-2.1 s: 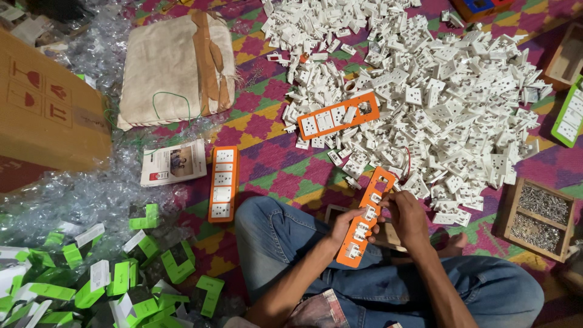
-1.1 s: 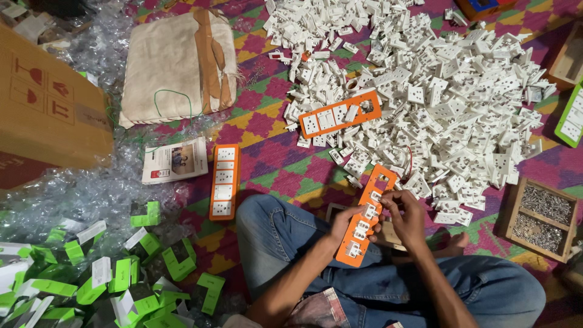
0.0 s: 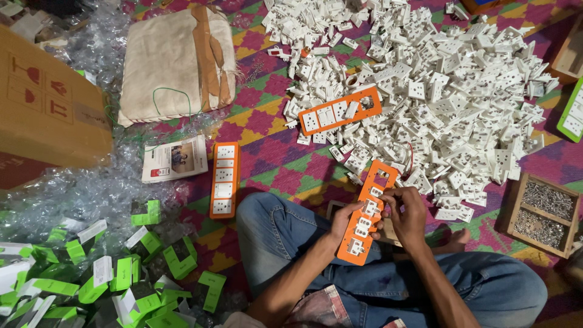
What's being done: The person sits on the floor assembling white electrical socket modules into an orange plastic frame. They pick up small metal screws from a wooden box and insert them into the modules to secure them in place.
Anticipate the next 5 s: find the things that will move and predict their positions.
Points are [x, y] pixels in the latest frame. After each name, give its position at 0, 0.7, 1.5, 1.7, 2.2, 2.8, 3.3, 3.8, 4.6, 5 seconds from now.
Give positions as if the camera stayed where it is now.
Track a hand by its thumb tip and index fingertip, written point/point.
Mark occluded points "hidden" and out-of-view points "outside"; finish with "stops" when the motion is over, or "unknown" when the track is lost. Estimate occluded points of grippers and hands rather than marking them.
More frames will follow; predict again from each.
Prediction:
right hand: [384, 198]/[387, 195] [390, 199]/[389, 191] [393, 211]/[396, 196] [391, 203]/[388, 193] [386, 199]/[388, 192] [385, 199]/[388, 191] [391, 199]/[387, 191] [390, 196]/[390, 192] [386, 198]/[387, 190] [385, 197]/[389, 191]

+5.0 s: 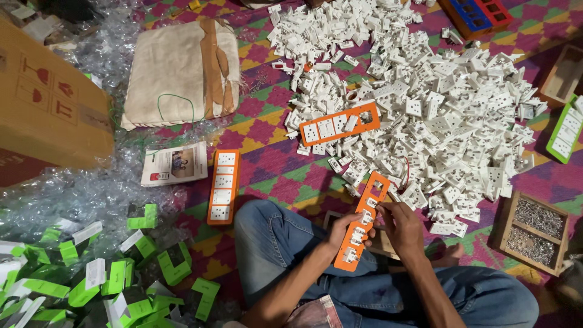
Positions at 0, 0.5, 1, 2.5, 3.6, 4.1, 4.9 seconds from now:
left hand: [358, 213]/[373, 219] [358, 213]/[375, 214] [358, 211]/[378, 214] [357, 201]/[380, 202] [357, 201]/[382, 202] [359, 201]/[383, 200] [358, 207]/[378, 209]
right hand: [379, 210]/[384, 204] [380, 209]/[382, 204] [381, 207]/[385, 204] [388, 210]/[387, 192] [386, 212]/[389, 198] stops

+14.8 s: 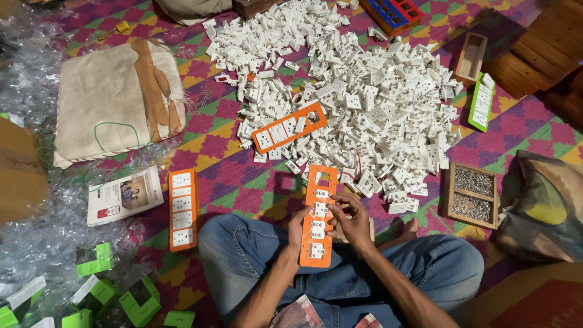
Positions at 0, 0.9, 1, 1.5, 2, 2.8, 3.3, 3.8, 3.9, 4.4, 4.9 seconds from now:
orange plastic frame with white socket modules: [318, 216] [322, 223] [322, 223] [333, 216] [341, 222] [328, 223] [328, 225] [327, 226] stops
small metal screw: hidden hidden hidden hidden hidden hidden [365, 194] [345, 202] [342, 202] [336, 202] [337, 204]
left hand: [307, 207]/[330, 204] [322, 223]/[328, 220] [323, 225]/[326, 217] [344, 234]/[326, 201] [342, 231]/[330, 216] [333, 214]/[328, 211] [335, 214]/[325, 211] [336, 217]/[326, 206] [336, 215]/[326, 202] [333, 212]/[332, 206] [330, 206]/[329, 201]
right hand: [330, 207]/[331, 199] [352, 209]/[361, 196] [362, 203]/[370, 193] [457, 181]/[457, 179] unknown

